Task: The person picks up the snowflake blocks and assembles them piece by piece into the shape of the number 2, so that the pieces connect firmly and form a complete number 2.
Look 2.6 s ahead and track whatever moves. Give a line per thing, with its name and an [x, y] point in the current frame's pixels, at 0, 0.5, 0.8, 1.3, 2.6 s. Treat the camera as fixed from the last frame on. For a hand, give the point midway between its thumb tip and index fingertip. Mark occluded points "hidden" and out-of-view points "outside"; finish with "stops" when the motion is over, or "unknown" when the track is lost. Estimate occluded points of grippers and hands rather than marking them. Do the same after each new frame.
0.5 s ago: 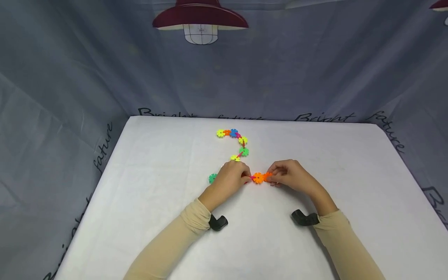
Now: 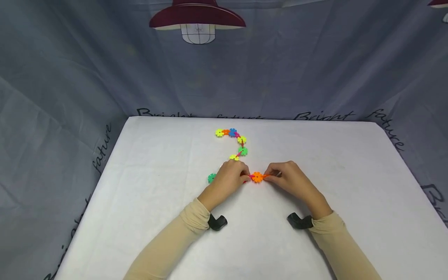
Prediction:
left hand: [255, 179] [254, 180] [247, 166] [222, 176] [227, 178]

